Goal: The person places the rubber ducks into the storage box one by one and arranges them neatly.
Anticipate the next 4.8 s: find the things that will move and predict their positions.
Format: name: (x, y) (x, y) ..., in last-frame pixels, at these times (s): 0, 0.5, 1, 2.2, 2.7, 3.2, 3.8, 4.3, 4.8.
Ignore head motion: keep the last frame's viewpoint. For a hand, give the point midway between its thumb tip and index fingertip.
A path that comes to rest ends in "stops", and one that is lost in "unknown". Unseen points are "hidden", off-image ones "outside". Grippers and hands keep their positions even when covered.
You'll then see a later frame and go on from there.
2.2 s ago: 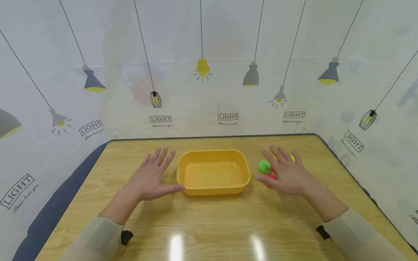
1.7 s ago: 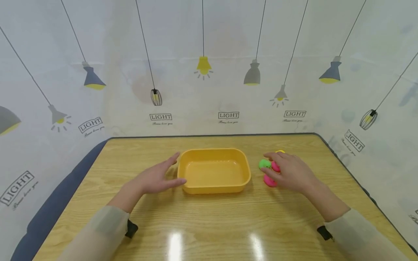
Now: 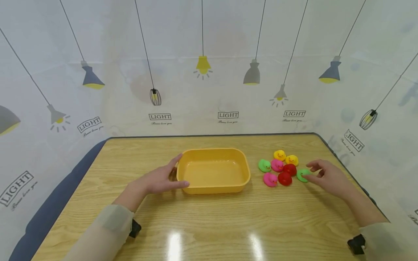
green rubber duck: (303, 175) (303, 175) (303, 174) (275, 165) (249, 163) (226, 163) (204, 163) (194, 168) (193, 167)
right hand: (300, 169) (301, 173) (300, 172) (274, 166) (248, 164) (227, 164) (206, 162) (195, 166) (195, 166)

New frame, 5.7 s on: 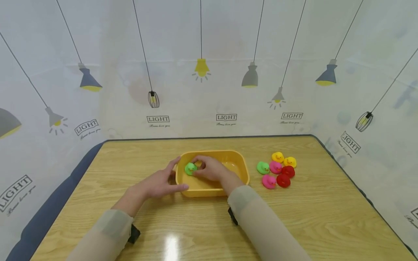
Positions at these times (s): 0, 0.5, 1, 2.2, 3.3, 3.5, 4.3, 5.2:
red rubber duck: (283, 181) (283, 181) (283, 181) (283, 181) (283, 181) (283, 181) (283, 184) (275, 175)
right hand: (193, 167) (193, 168) (194, 167) (237, 168) (282, 178) (283, 178) (280, 184) (273, 174)

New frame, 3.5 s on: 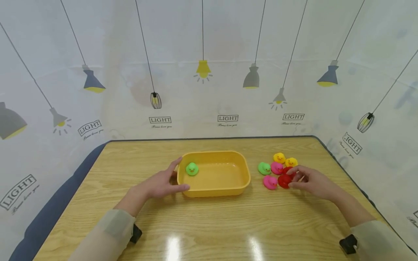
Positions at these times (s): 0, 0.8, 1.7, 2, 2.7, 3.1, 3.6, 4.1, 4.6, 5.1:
red rubber duck: (285, 181) (284, 185) (276, 175) (265, 173) (240, 167) (227, 166) (219, 163) (210, 166) (207, 169) (206, 169)
right hand: (284, 178) (282, 184) (275, 174) (264, 173) (240, 167) (228, 166) (219, 163) (211, 166) (207, 168) (207, 168)

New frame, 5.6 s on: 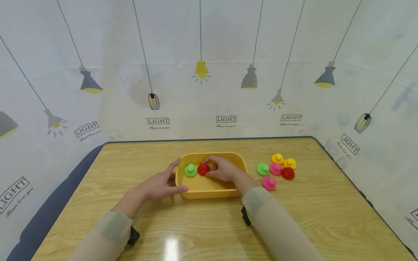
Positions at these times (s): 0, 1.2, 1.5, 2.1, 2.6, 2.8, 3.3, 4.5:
right hand: (205, 168) (205, 168) (205, 168) (211, 162) (230, 163) (240, 165) (265, 172) (289, 167)

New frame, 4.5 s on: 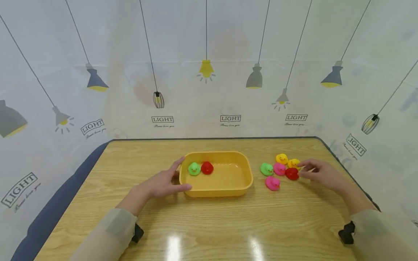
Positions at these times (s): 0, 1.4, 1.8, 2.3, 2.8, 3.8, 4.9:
red rubber duck: (292, 174) (292, 174) (280, 170) (260, 165) (244, 161) (222, 163) (220, 169)
right hand: (293, 168) (287, 172) (277, 169) (258, 165) (243, 161) (221, 162) (222, 168)

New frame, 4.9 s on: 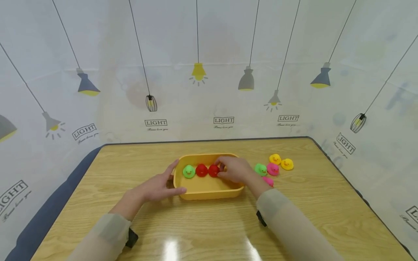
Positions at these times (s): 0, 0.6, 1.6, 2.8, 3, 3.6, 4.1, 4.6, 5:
right hand: (216, 169) (216, 169) (216, 168) (254, 162) (262, 165) (284, 168) (288, 166) (285, 161) (282, 161)

